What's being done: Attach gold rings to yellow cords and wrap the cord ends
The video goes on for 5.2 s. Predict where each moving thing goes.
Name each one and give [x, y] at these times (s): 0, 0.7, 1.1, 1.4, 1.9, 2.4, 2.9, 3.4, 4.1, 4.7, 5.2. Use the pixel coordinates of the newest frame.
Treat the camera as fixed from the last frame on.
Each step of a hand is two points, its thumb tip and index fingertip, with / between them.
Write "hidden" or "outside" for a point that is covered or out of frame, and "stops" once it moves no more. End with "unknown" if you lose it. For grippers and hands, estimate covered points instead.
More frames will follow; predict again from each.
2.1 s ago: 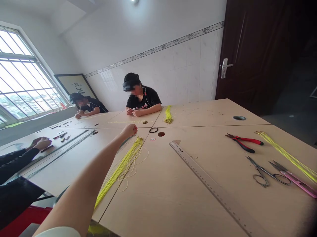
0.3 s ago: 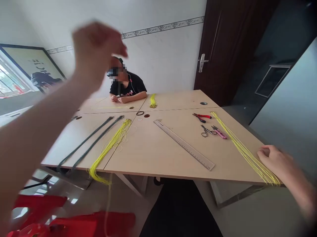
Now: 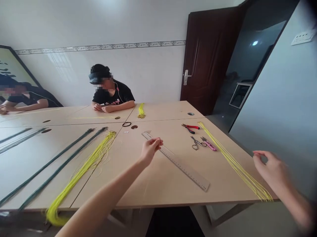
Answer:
single yellow cord with gold ring: hidden [166, 173] [167, 172] [167, 169] [167, 168] [167, 168] [168, 167] [166, 171] [166, 174] [167, 167] [166, 168]
red and black pliers: [190, 128] [190, 128] [190, 128] [190, 128] [190, 128] [190, 128] [190, 128] [190, 127] [190, 135] [184, 153] [183, 154]
left hand: [161, 137]/[162, 139] [172, 150]/[171, 153] [173, 153]/[173, 155] [172, 152]/[173, 157] [171, 152]/[173, 158] [171, 152]/[172, 159] [171, 153]/[171, 163] [171, 152]/[171, 158] [171, 151]/[170, 157] stops
right hand: [253, 157]/[251, 155] [170, 145]/[172, 151] [171, 149]/[174, 156] [171, 149]/[173, 154] [172, 149]/[171, 152] [173, 151]/[174, 154] [173, 152]/[172, 155] [190, 129]/[192, 127] [184, 140]/[181, 137] [183, 154]/[179, 148] [180, 154]/[179, 148]

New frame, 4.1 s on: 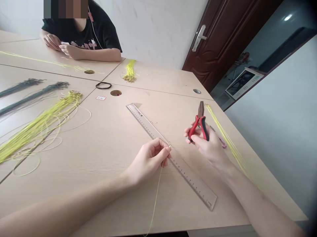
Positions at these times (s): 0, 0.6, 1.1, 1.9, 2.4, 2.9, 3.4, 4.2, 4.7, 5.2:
single yellow cord with gold ring: [158, 189] [162, 179] [161, 180] [162, 178] [159, 198] [151, 182] [151, 179] [145, 190] [144, 192] [143, 195]
red and black pliers: [200, 123] [185, 148] [185, 149] [183, 150] [177, 149] [180, 142] [176, 145] [193, 109] [195, 110] [197, 112]
left hand: [171, 147]/[168, 156] [170, 148]/[170, 154] [170, 148]/[170, 155] [168, 149]/[167, 157] [163, 163]/[163, 175] [162, 138]/[165, 143] [164, 141]/[162, 150] [165, 142]/[164, 150] [165, 144]/[164, 152] [168, 151]/[161, 160]
right hand: [192, 130]/[188, 124] [185, 151]/[183, 143] [182, 151]/[183, 143] [183, 151]/[182, 147] [178, 155]/[177, 151] [185, 149]/[181, 145] [182, 151]/[178, 145] [193, 111]/[196, 107] unknown

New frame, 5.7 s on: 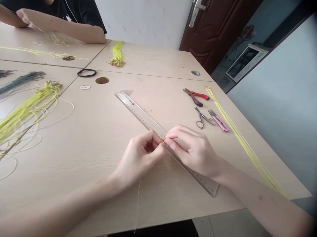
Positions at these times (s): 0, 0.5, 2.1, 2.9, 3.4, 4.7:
single yellow cord with gold ring: [139, 188] [142, 186] [154, 143] [145, 156] [147, 151] hidden
left hand: [164, 144]/[159, 153] [169, 141]/[167, 150] unknown
right hand: [169, 140]/[167, 146] [173, 138]/[170, 145] [161, 117]/[156, 117] [159, 112]/[152, 114] [157, 114]/[152, 115] [140, 132]/[132, 136]

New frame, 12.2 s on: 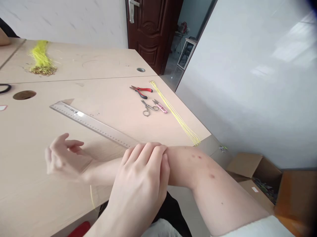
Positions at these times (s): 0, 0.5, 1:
left hand: [160, 159]/[166, 155] [166, 168]/[187, 154] [129, 148]/[126, 150]

